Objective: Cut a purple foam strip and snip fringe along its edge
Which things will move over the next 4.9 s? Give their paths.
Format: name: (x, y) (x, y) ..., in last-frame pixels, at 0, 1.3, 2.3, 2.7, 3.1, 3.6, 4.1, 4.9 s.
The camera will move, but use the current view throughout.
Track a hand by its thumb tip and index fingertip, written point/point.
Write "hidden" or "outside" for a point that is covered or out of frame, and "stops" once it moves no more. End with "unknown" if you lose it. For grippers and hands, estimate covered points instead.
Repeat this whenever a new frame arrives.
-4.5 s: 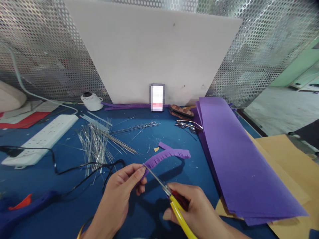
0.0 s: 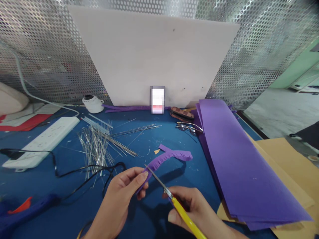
right hand: (163, 220)/(168, 210) (160, 220)/(174, 212) (160, 228)/(173, 213) (162, 222)/(171, 211) (167, 220)/(168, 207) (165, 220)/(172, 211) stops

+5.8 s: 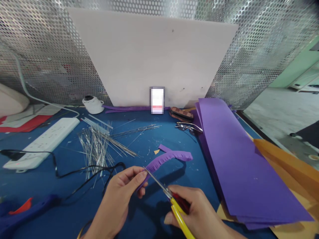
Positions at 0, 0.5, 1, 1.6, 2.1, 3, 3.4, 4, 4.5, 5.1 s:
right hand: (163, 220)/(179, 213) (162, 222)/(176, 213) (161, 222)/(174, 212) (162, 224)/(171, 211) (166, 221)/(171, 209) (165, 218)/(176, 212) (164, 218)/(178, 213) (164, 218)/(176, 213) stops

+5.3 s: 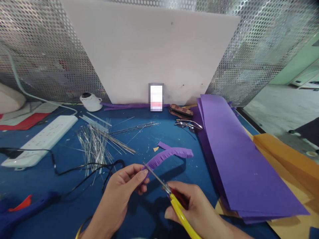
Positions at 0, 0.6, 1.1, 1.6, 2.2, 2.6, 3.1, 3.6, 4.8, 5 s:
right hand: (161, 215)/(171, 208) (164, 217)/(167, 203) (160, 212)/(167, 201) (160, 211)/(170, 204) (163, 216)/(168, 205) (162, 216)/(177, 210) (164, 216)/(171, 208) (160, 218)/(168, 209) (162, 218)/(170, 207) (160, 214)/(171, 207)

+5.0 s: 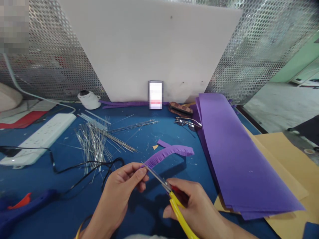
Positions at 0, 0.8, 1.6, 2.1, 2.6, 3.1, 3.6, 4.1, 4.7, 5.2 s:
fringed purple foam strip: (167, 151) (168, 152) (179, 143) (174, 135) (174, 138) (170, 136) (172, 137) stops
yellow-handled scissors: (172, 196) (172, 196) (181, 185) (174, 173) (176, 171) (175, 174) (174, 174) stops
left hand: (150, 168)/(148, 171) (151, 169)/(149, 174) (161, 158)/(159, 161) (156, 149)/(154, 153) (156, 150)/(155, 154) (154, 149)/(153, 153) (156, 150)/(154, 156) (155, 149)/(153, 155) (157, 151)/(154, 156) (154, 149)/(154, 152)
right hand: (159, 211)/(171, 204) (157, 217)/(167, 206) (168, 196)/(172, 191) (162, 182)/(168, 179) (167, 187)/(166, 176) (167, 190)/(164, 162) (162, 192)/(165, 168) (162, 188)/(164, 169) (161, 189)/(168, 176) (160, 186)/(168, 177)

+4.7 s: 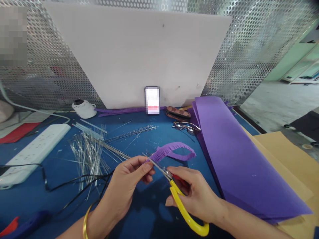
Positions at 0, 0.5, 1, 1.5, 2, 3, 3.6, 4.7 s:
left hand: (155, 162)/(153, 168) (153, 160)/(153, 163) (153, 160)/(152, 168) (151, 157)/(151, 161) (152, 158)/(151, 163) (150, 157)/(149, 161) (152, 158)/(151, 164) (150, 156)/(150, 163)
right hand: (162, 204)/(169, 187) (160, 201)/(169, 190) (165, 198)/(171, 194) (167, 203)/(167, 189) (165, 201)/(171, 190) (160, 202)/(168, 189) (161, 203)/(169, 189) (164, 201)/(165, 189)

